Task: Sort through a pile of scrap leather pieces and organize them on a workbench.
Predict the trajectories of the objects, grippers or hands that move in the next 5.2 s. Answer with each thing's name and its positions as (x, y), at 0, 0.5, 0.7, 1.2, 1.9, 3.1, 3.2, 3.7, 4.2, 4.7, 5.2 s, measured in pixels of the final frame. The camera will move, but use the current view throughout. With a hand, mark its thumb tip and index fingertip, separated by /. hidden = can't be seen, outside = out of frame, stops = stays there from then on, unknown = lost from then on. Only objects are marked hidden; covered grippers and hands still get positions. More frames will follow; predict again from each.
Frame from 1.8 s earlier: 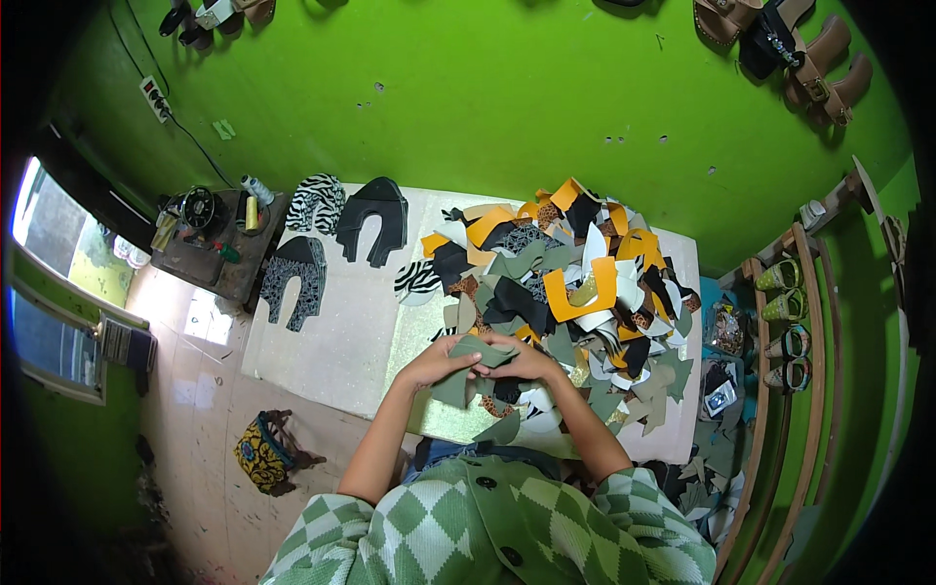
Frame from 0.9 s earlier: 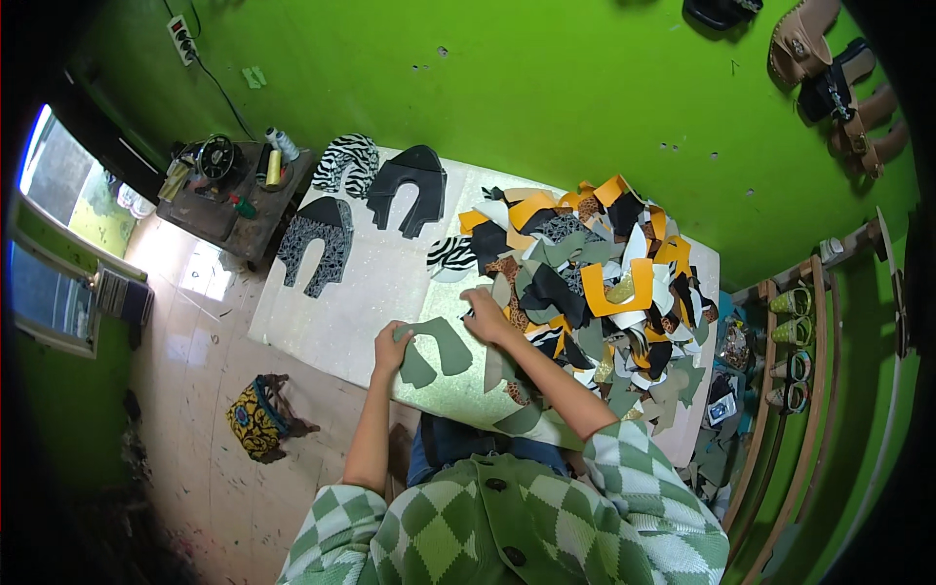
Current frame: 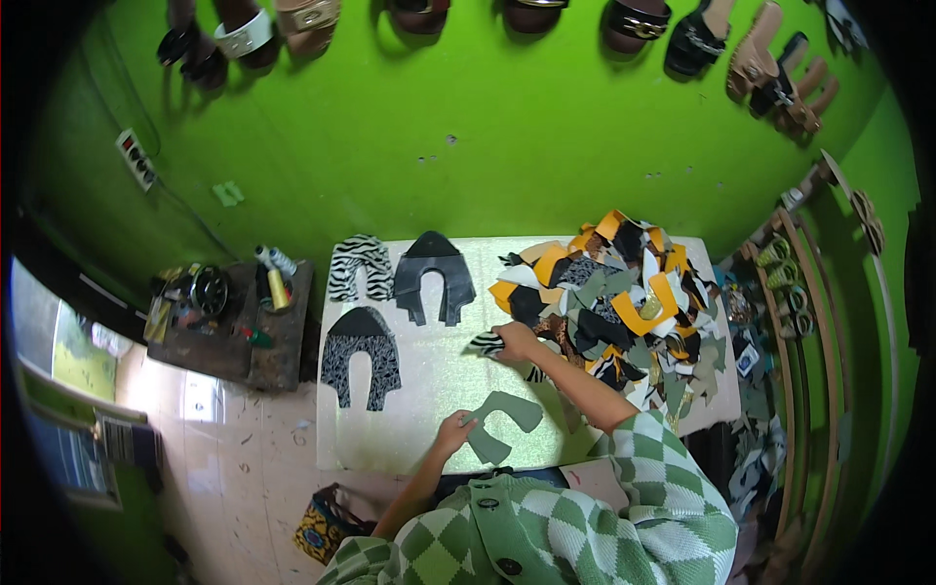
green U-shaped leather upper: (500, 402) (493, 391) (493, 393) (489, 389) (523, 402) (506, 391) (504, 391) (499, 405) (509, 397) (516, 398) (516, 398)
green leather toe cap: (612, 438) (612, 438) (612, 438) (612, 438) (612, 438) (588, 398) (557, 395) (490, 402) (512, 392) (519, 379) (510, 387)
zebra-print leather scrap: (486, 344) (600, 273) stops
small green leather scrap: hidden (527, 379) (518, 382) (553, 350) hidden hidden hidden hidden hidden hidden hidden
left hand: (475, 420)/(475, 418) (467, 398)/(458, 395) (470, 408)/(457, 400) (473, 406)/(454, 393) (494, 407)/(485, 388) (477, 402)/(465, 390) (471, 406)/(462, 396) (483, 411)/(477, 397) (489, 397)/(483, 396) (498, 383)/(492, 376) (495, 394)/(489, 393)
right hand: (498, 355)/(496, 339) (550, 346)/(553, 312) (525, 389)/(518, 368) (557, 339)/(562, 320) (558, 425)/(562, 417) (584, 402)/(585, 385) (557, 397)/(555, 380) (505, 412)/(503, 402) (525, 400)/(527, 389) (527, 386)/(530, 376) (516, 388)/(521, 384)

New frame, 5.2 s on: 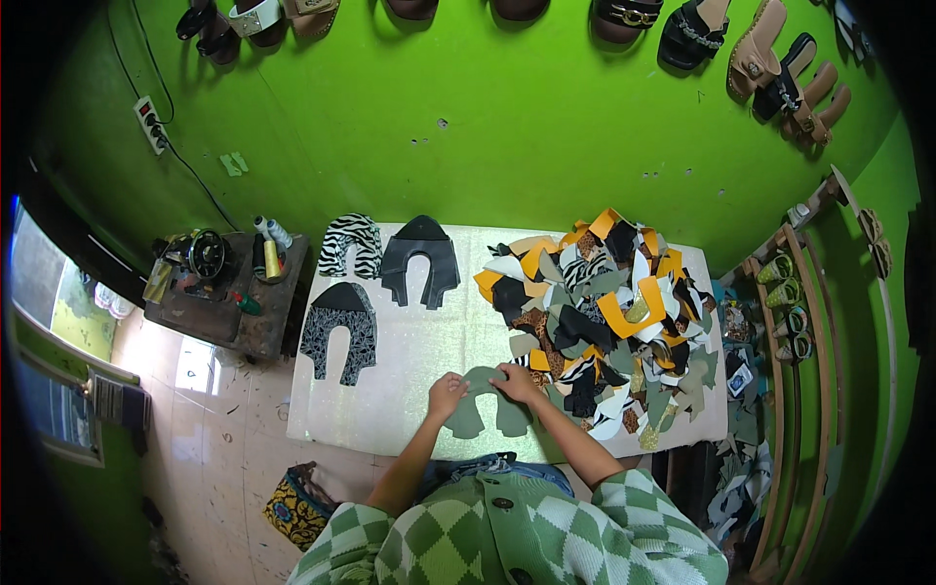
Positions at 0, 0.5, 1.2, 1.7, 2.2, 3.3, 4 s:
right hand: (489, 380)/(496, 377) (498, 370)/(504, 366) (497, 378)/(506, 374) (499, 380)/(506, 376) (500, 398)/(490, 384) (502, 399)/(493, 388) (506, 378)/(516, 375)

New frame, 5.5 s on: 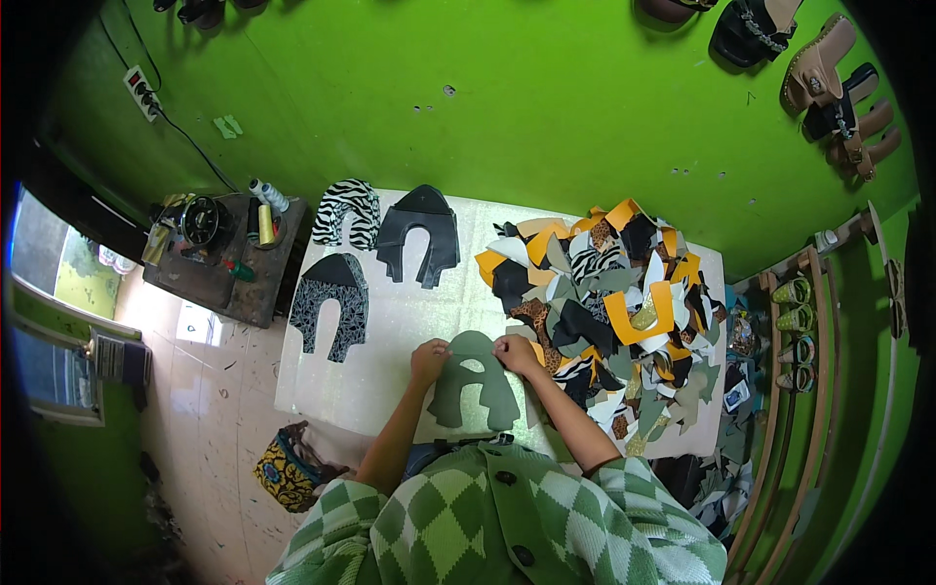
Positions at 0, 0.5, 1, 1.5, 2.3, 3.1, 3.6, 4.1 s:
green U-shaped leather upper: (472, 357) (432, 335) (417, 329) (411, 321) stops
green leather toe cap: (471, 342) (432, 320) (418, 316) (411, 307) stops
green leather toe cap: hidden hidden hidden hidden hidden hidden (547, 359) (486, 347)
left hand: (451, 354)/(447, 349) (409, 332)/(406, 326) (399, 324)/(394, 318) (391, 316)/(386, 309) (413, 344)/(400, 319) (518, 387)/(532, 367) (478, 373)/(481, 359) (478, 360)/(480, 351)
right hand: (493, 354)/(497, 348) (456, 332)/(460, 331) (439, 328)/(444, 329) (433, 320)/(440, 321) (467, 359)/(454, 336) (604, 379)/(612, 359) (550, 369)/(564, 361) (487, 360)/(504, 340)

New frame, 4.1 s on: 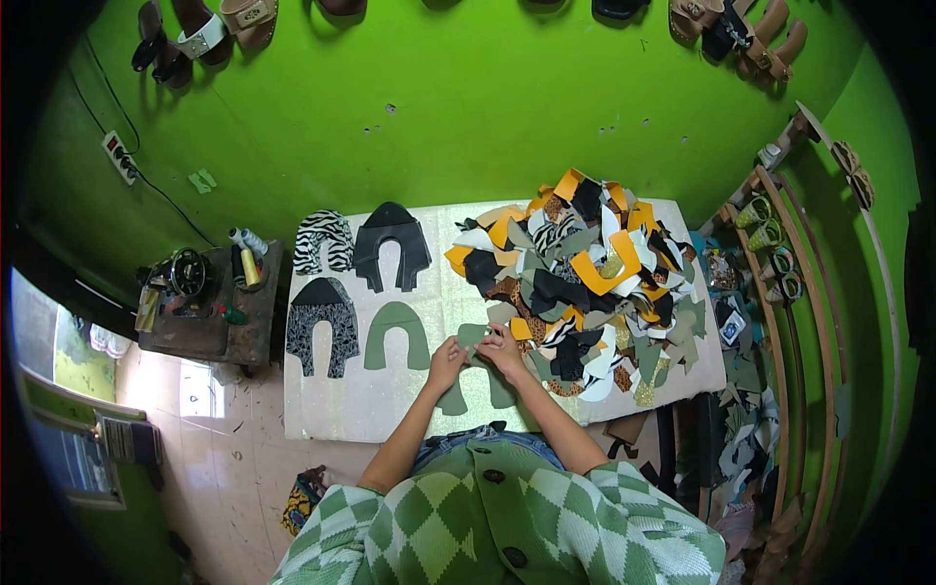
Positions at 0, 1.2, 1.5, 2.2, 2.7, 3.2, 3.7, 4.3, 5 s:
green leather toe cap: (472, 335) (468, 350) (468, 348) (472, 360) (475, 356) (476, 344) (475, 349) (473, 349) (474, 341)
left hand: (467, 348)/(467, 340) (450, 363)/(446, 357) (450, 363)/(446, 355) (458, 372)/(456, 365) (454, 362)/(453, 357) (457, 354)/(450, 349) (458, 361)/(454, 359) (457, 354)/(451, 351) (458, 352)/(452, 350)
right hand: (475, 346)/(488, 326) (485, 350)/(492, 349) (486, 349)/(493, 349) (490, 360)/(493, 355) (496, 356)/(498, 355) (495, 355)/(499, 354) (498, 359)/(499, 350) (492, 350)/(499, 348) (486, 345)/(496, 344)

